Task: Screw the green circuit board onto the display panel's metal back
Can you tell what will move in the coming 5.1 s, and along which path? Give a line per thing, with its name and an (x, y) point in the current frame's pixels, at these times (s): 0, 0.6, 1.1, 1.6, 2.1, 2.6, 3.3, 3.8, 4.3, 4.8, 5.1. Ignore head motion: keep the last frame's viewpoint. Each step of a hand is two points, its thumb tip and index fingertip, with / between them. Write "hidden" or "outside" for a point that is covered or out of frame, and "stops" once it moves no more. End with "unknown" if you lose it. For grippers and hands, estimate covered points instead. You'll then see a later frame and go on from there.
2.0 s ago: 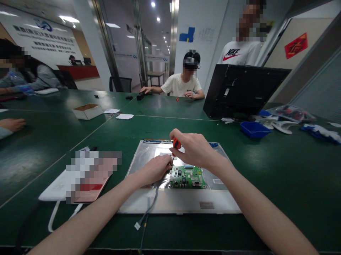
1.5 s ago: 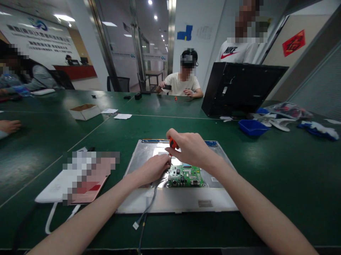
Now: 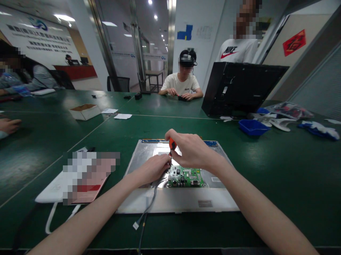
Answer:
right hand: (174, 152)/(167, 143) (174, 150)/(168, 141) (170, 149)/(168, 140) (174, 149)/(169, 141) (171, 149)/(169, 141) (169, 148)/(169, 139) (173, 144)/(173, 133) (173, 144)/(173, 134) (170, 147)/(169, 138) (170, 148)/(168, 139) (170, 149)/(168, 141)

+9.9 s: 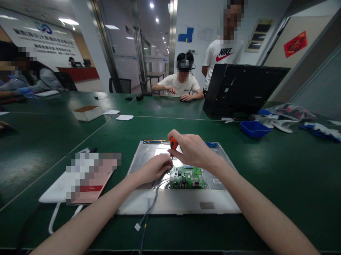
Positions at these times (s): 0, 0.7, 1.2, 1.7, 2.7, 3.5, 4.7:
orange-handled screwdriver: (173, 146) (176, 144) (180, 141) (180, 141) (182, 144) (172, 164) (172, 165)
left hand: (169, 167)/(171, 168) (169, 166)/(171, 167) (167, 160)/(172, 156) (164, 158)/(167, 160) (172, 188)/(172, 191) (170, 185)/(172, 186) (171, 188)/(172, 186)
right hand: (171, 149)/(170, 142) (174, 147)/(173, 139) (177, 144)/(177, 135) (177, 145)/(177, 136) (179, 149)/(178, 139) (171, 171)/(164, 163) (171, 172)/(165, 164)

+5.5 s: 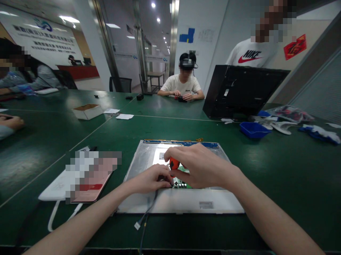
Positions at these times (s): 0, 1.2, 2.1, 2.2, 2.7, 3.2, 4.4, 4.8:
right hand: (172, 171)/(167, 164) (171, 171)/(172, 166) (174, 170)/(173, 165) (172, 171)/(173, 164) (174, 168)/(173, 163) (175, 167)/(173, 163) (175, 167)/(176, 165) (180, 168)/(176, 165)

